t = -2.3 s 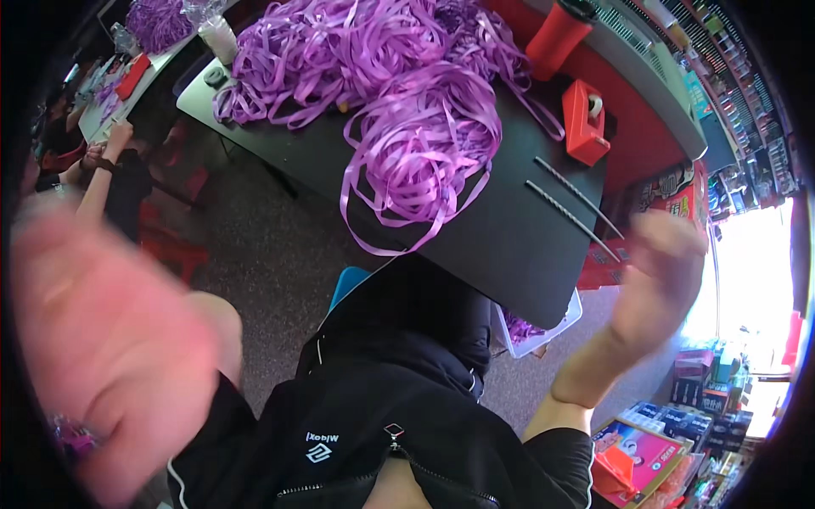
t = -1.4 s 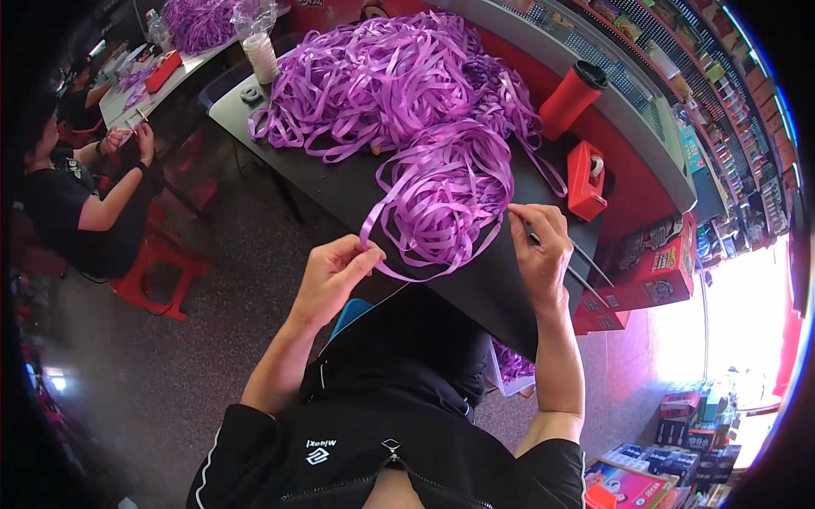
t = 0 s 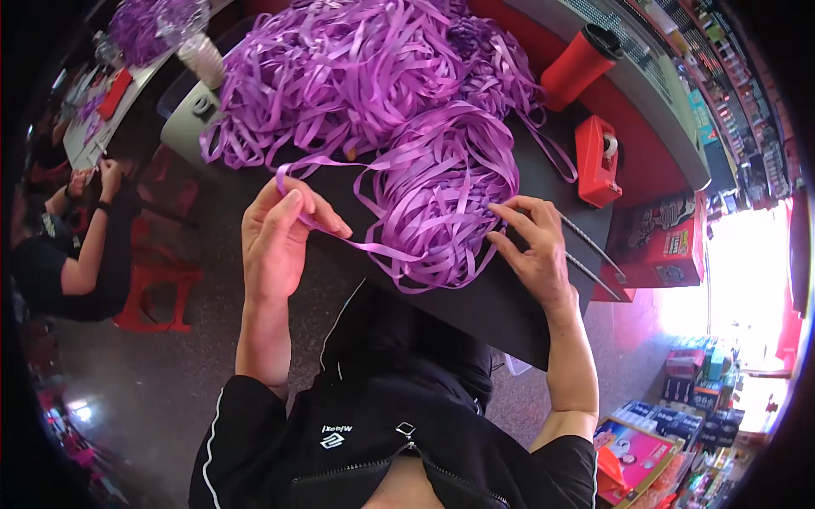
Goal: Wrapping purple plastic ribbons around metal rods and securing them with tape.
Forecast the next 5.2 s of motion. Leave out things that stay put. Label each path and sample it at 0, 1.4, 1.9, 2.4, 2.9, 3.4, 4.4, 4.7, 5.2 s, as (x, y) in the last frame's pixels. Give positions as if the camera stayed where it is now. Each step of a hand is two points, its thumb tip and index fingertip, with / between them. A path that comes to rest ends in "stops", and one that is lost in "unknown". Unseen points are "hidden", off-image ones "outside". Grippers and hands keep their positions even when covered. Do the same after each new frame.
purple ribbon loop: (318, 227) (659, 275) (622, 311) (627, 345) (624, 292) (605, 262) (614, 268) (601, 268) (597, 268)
left hand: (291, 190)/(306, 210) (321, 37)/(336, 84) (591, 219)/(595, 181) (640, 338)/(628, 336) (638, 279)/(633, 276) (617, 240)/(619, 234) (620, 258)/(618, 251) (613, 260)/(609, 254) (609, 256)/(607, 252)
right hand: (497, 234)/(498, 212) (763, 286)/(760, 266) (650, 314)/(648, 308) (637, 342)/(627, 335) (619, 309)/(611, 301) (605, 270)/(595, 264) (605, 271)/(599, 263) (598, 269)/(592, 260) (594, 262)/(595, 248)

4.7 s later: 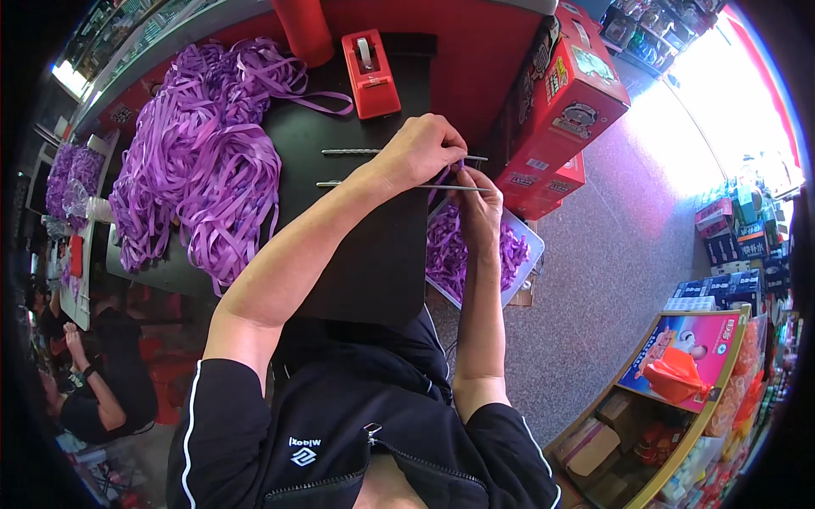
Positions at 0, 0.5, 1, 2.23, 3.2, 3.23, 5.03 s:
purple ribbon loop: (456, 172) (455, 174) (454, 180) (449, 194) (444, 204) (443, 205) (475, 110)
right hand: (463, 174)/(454, 169) (456, 170)/(455, 154) (446, 209)/(444, 204) (456, 234)/(452, 231) (442, 265)/(443, 259) (440, 267)/(441, 260) outside

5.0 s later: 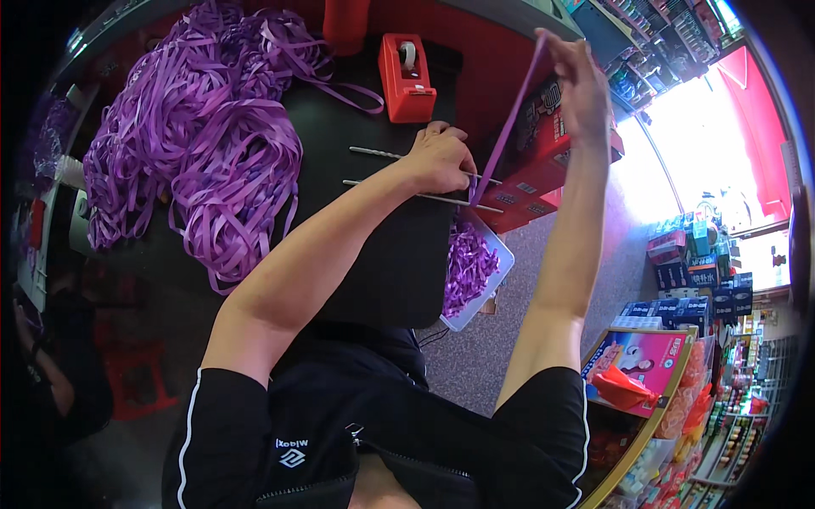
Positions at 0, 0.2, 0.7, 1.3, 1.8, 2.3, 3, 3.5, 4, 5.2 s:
purple ribbon loop: (502, 137) (477, 146) (466, 197) (462, 221) (469, 225) (469, 201) (470, 193) (468, 190) (469, 192) (456, 192)
right hand: (573, 45)/(545, 37) (516, 56)/(487, 60) (450, 174)/(433, 180) (476, 290)/(451, 290) (472, 299)/(474, 293) (491, 261)/(489, 251) (461, 194)/(457, 182) (455, 206)/(451, 199) (463, 202)/(465, 192) (449, 221)/(454, 212)

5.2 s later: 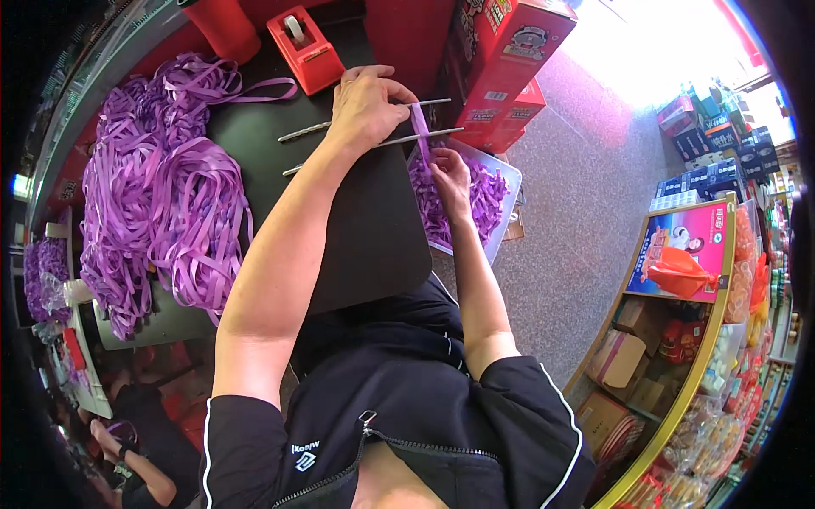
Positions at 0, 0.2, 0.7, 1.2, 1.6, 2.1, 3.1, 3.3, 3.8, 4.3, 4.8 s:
purple ribbon loop: (420, 130) (417, 129) (420, 131) (418, 139) (417, 148) (423, 153) (421, 154) (422, 157) (428, 162) (426, 122) (420, 99)
right hand: (431, 161)/(433, 150) (419, 172)/(425, 161) (430, 168)/(426, 162) (426, 192)/(424, 185) (418, 213)/(420, 204) (437, 205)/(444, 198) (431, 214)/(430, 207) (433, 223)/(433, 214) (456, 246)/(457, 241) (490, 154)/(489, 88) (465, 37)/(429, 35)

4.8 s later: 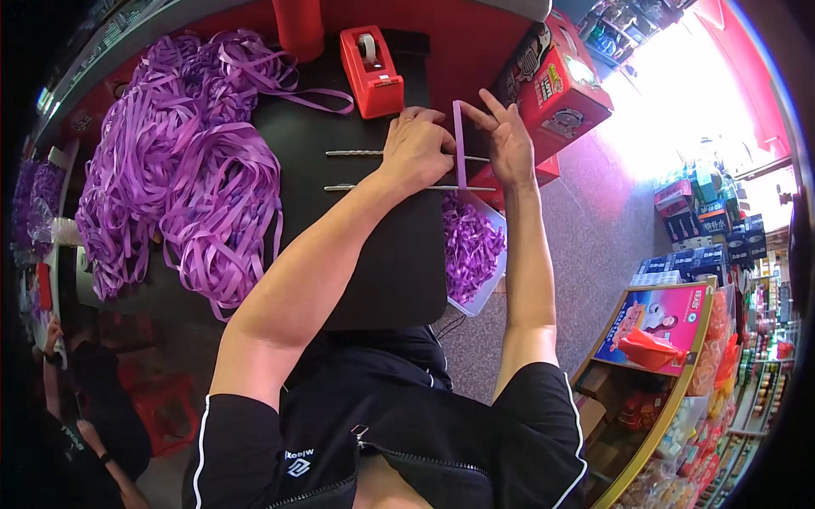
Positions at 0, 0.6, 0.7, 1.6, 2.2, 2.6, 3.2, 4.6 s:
purple ribbon loop: (460, 150) (462, 174) (457, 174) (462, 175) (464, 174) (462, 176) (466, 176) (460, 183)
left hand: (446, 162)/(450, 150) (445, 159)/(453, 151) (444, 159)/(451, 152) (445, 159)/(454, 150) (462, 174)/(457, 169) (425, 131)/(448, 151) (436, 139)/(467, 150) (437, 143)/(479, 150)
right hand: (515, 104)/(481, 92) (490, 179)/(468, 163) (495, 198)/(477, 177) (497, 215)/(479, 194) (518, 187)/(491, 172) (512, 190)/(491, 178) unknown

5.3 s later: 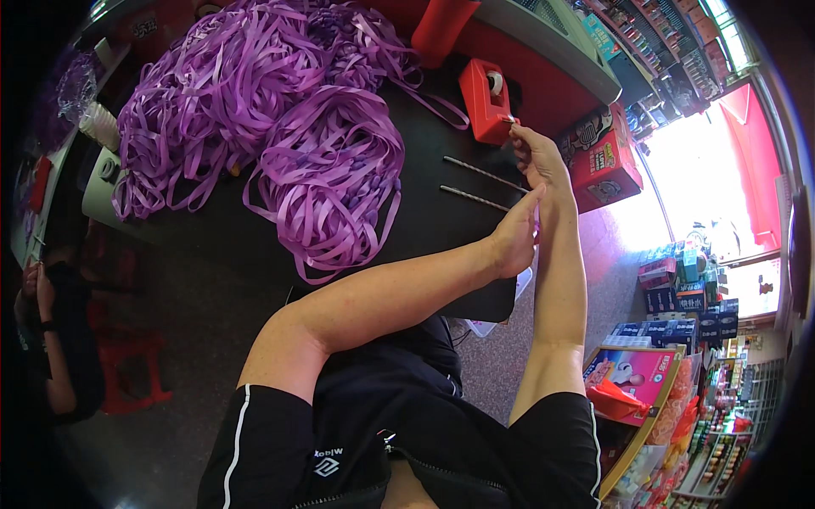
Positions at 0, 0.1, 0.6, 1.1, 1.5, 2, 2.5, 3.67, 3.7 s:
piece of clear tape: (512, 121) (511, 120) (511, 129) (564, 177) (551, 205) (551, 223) (552, 218) (529, 198) (529, 198)
left hand: (541, 185)/(558, 189) (541, 185)/(558, 189) (537, 181)/(561, 186) (535, 192)/(535, 192) (546, 213)/(547, 210) (546, 218)/(541, 217) (550, 215)/(548, 208) (530, 191)/(539, 193) (530, 191)/(539, 193)
right hand: (514, 124)/(512, 133) (513, 123)/(511, 132) (510, 125)/(506, 133) (578, 179)/(559, 183) (570, 215)/(551, 210) (581, 217)/(568, 213) (558, 222)/(554, 218) (530, 204)/(531, 208) (530, 204)/(532, 208)

